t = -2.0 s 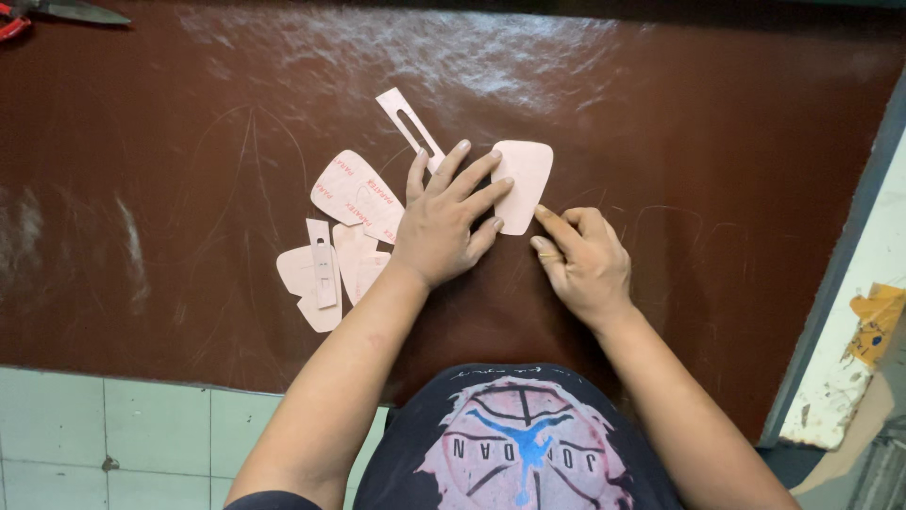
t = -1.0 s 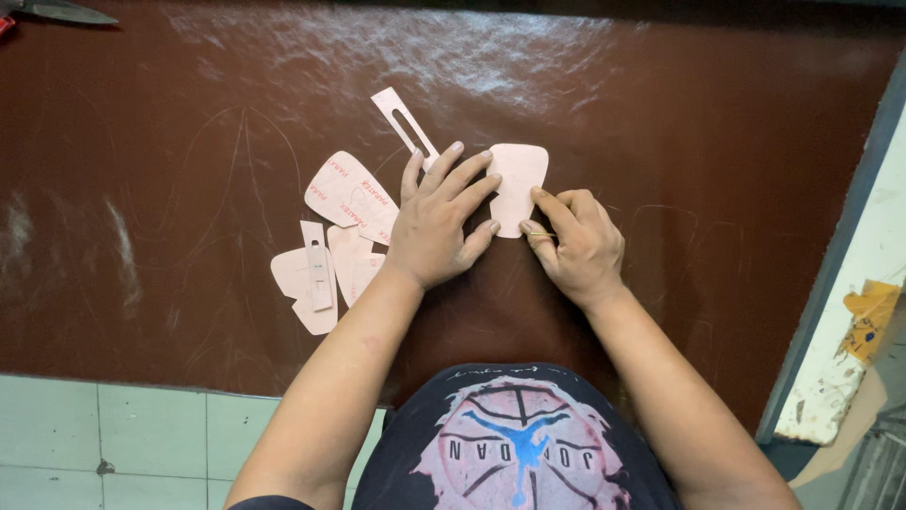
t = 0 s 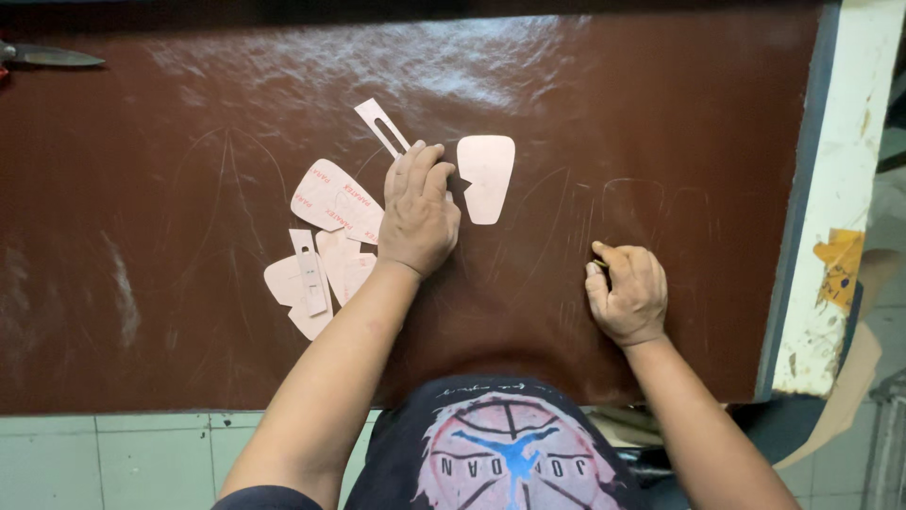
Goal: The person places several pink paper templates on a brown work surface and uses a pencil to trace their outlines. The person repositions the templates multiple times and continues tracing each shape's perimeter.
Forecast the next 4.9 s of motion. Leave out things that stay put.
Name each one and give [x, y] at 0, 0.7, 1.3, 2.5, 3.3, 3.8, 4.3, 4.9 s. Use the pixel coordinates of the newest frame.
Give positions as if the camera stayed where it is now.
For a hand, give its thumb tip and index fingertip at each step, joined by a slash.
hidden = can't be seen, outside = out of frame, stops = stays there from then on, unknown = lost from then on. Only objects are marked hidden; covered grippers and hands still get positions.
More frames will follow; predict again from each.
notched pink paper template: [486, 177] [478, 179] [476, 184] [440, 251] [464, 247] [487, 191] [487, 182] [485, 180]
thin yellow tracing pencil: [600, 264] [600, 261] [592, 186] [723, 191] [596, 199] [600, 196] [600, 197] [514, 205]
left hand: [450, 196]/[450, 165] [470, 206]/[470, 171] [467, 212]/[468, 176] [441, 290]/[430, 250] [461, 285]/[457, 241] [475, 223]/[474, 185] [474, 215]/[471, 176] [443, 214]/[462, 167]
right hand: [591, 266]/[598, 246] [593, 263]/[598, 245] [580, 197]/[587, 170] [717, 191]/[724, 183] [588, 200]/[597, 173] [587, 192]/[593, 171] [589, 192]/[592, 174] [503, 215]/[508, 181]

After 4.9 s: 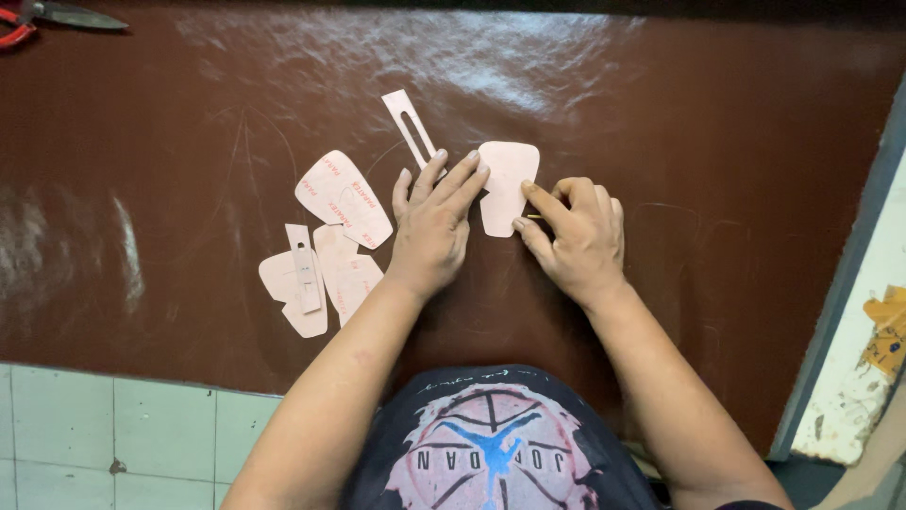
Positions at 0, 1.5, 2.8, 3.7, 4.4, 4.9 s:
thin yellow tracing pencil: [534, 217] [570, 206] [550, 206] [548, 206] [485, 175] [480, 174]
left hand: [458, 217]/[483, 170] [490, 227]/[491, 184] [470, 217]/[486, 183] [489, 232]/[490, 188] [525, 247]/[520, 213] [520, 235]/[518, 220]
right hand: [520, 226]/[531, 190] [561, 200]/[561, 181] [526, 215]/[538, 179] [525, 216]/[536, 181] [495, 168]/[496, 160] [477, 163]/[484, 157]

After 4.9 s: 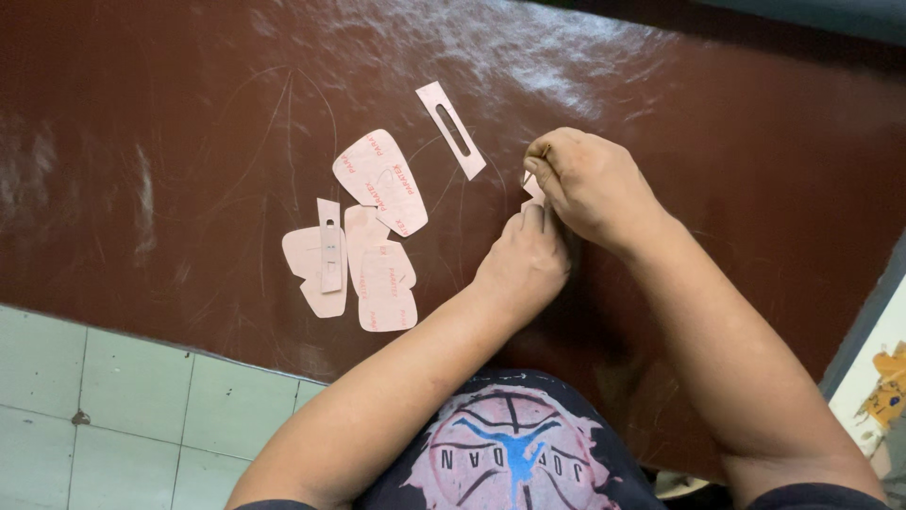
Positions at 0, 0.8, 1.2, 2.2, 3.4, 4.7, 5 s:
notched pink paper template: [535, 186] [554, 181] stops
thin yellow tracing pencil: [529, 176] [584, 153] [586, 208] [550, 249] [594, 217] [609, 165] [608, 166]
left hand: [555, 242]/[556, 226] [549, 242]/[544, 232] [540, 227]/[546, 218] [519, 229]/[543, 219] [527, 233]/[535, 226] [555, 233]/[556, 194] [556, 235]/[558, 196]
right hand: [529, 163]/[536, 159] [587, 154]/[591, 148] [586, 212]/[595, 204] [549, 257]/[553, 248] [591, 220]/[598, 217] [606, 169]/[612, 165] [607, 164]/[613, 163]

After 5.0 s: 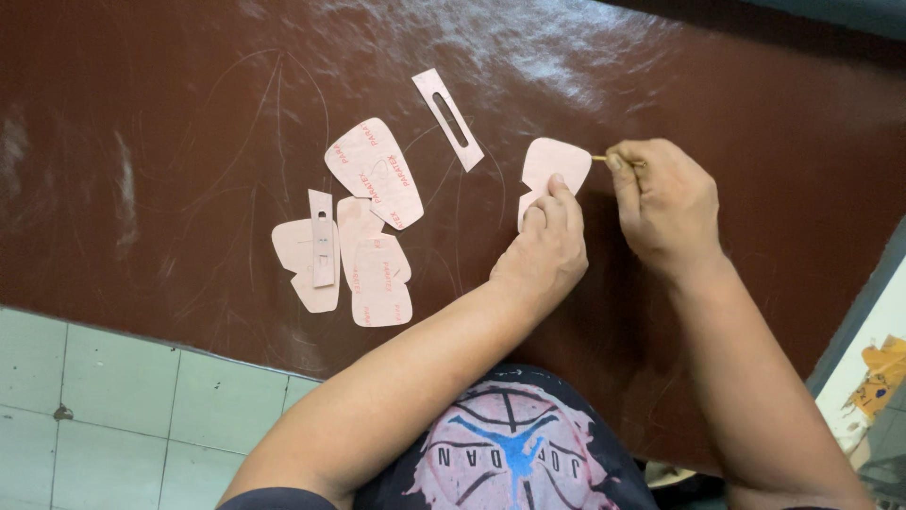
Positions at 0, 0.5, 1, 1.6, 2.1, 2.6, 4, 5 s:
notched pink paper template: [552, 178] [547, 175] [547, 174] [553, 168] [552, 167] [554, 169] [556, 172] [515, 283]
thin yellow tracing pencil: [609, 159] [560, 137] [563, 136] [546, 188] [541, 192] [538, 197] hidden [600, 177]
left hand: [553, 229]/[556, 189] [558, 233]/[562, 188] [563, 237]/[562, 191] [566, 263]/[567, 236] [569, 259]/[577, 232] [568, 257]/[578, 229] [547, 247]/[541, 220] [501, 324]/[494, 310]
right hand: [608, 157]/[614, 156] [556, 142]/[561, 136] [555, 140]/[558, 133] [544, 197]/[549, 188] [541, 197]/[544, 191] [540, 205]/[544, 199] [660, 182]/[642, 169] [587, 179]/[592, 170]

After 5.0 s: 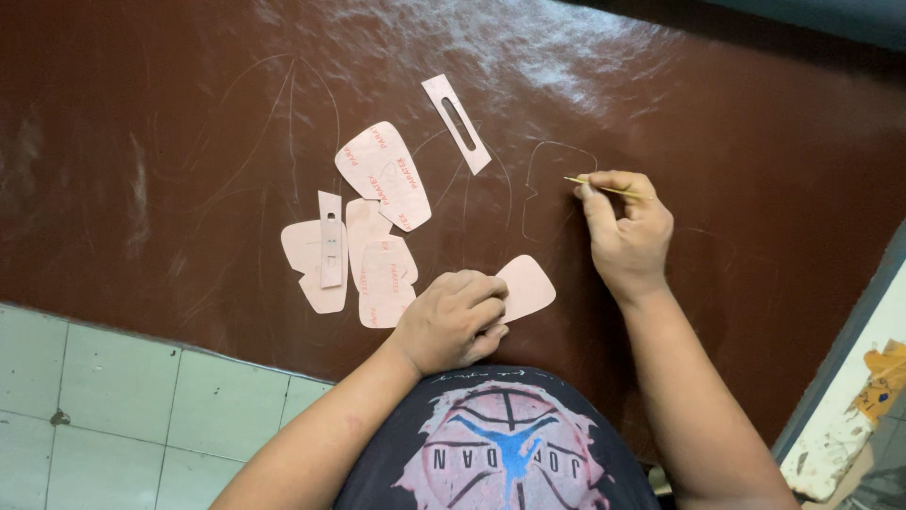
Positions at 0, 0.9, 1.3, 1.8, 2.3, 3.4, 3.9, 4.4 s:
notched pink paper template: [518, 290] [516, 285] [516, 287] [534, 306] [375, 174] [380, 123] [379, 121] [377, 117]
thin yellow tracing pencil: [602, 187] [570, 249] [561, 273] [594, 312] [440, 201] [411, 171] [405, 168] [429, 180]
pile of pink paper templates: [360, 228] [360, 228] [360, 228] [283, 220] [223, 235] [227, 222] stops
left hand: [503, 331]/[497, 317] [502, 329]/[493, 314] [500, 325]/[494, 312] [356, 255]/[365, 202] [314, 265]/[322, 216] [362, 145]/[368, 114] [348, 131]/[369, 110] [361, 153]/[364, 106]
right hand: [589, 189]/[594, 180] [575, 259]/[572, 243] [534, 291]/[551, 272] [562, 314]/[578, 304] [419, 223]/[438, 197] [411, 184]/[410, 155] [404, 185]/[402, 153] [426, 190]/[429, 153]

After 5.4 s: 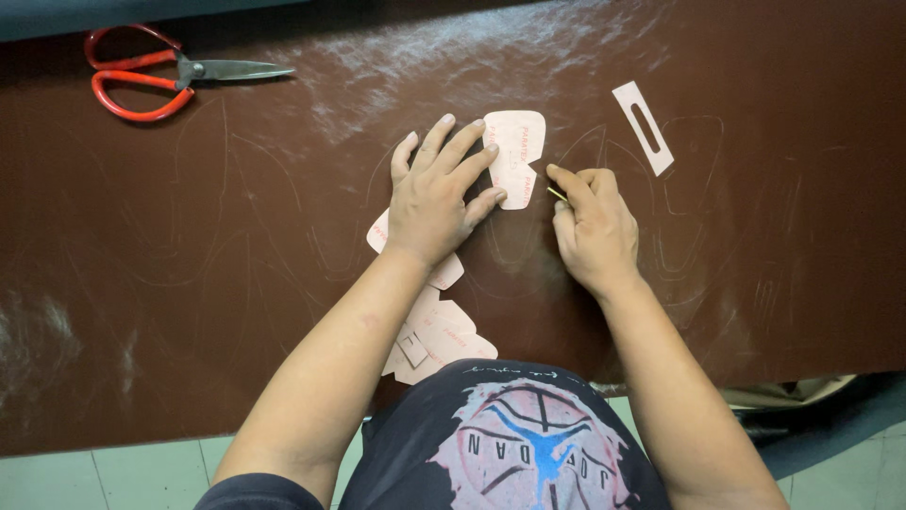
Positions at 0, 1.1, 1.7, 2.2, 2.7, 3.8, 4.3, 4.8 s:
notched pink paper template: [514, 157] [512, 156] [513, 157] [505, 146] [500, 153] [493, 138] [507, 140] [509, 141]
thin yellow tracing pencil: [558, 194] [540, 179] [548, 178] [494, 156] [483, 128] [486, 113] [526, 98] [547, 105]
left hand: [501, 195]/[493, 152] [501, 202]/[496, 160] [505, 207]/[503, 167] [528, 213]/[499, 171] [525, 210]/[497, 162] [518, 199]/[512, 160] stops
right hand: [562, 205]/[552, 172] [527, 202]/[536, 162] [533, 198]/[545, 163] [500, 149]/[503, 149] [488, 132]/[490, 130] [493, 115]/[494, 110] [524, 99]/[529, 97] [549, 107]/[553, 102]

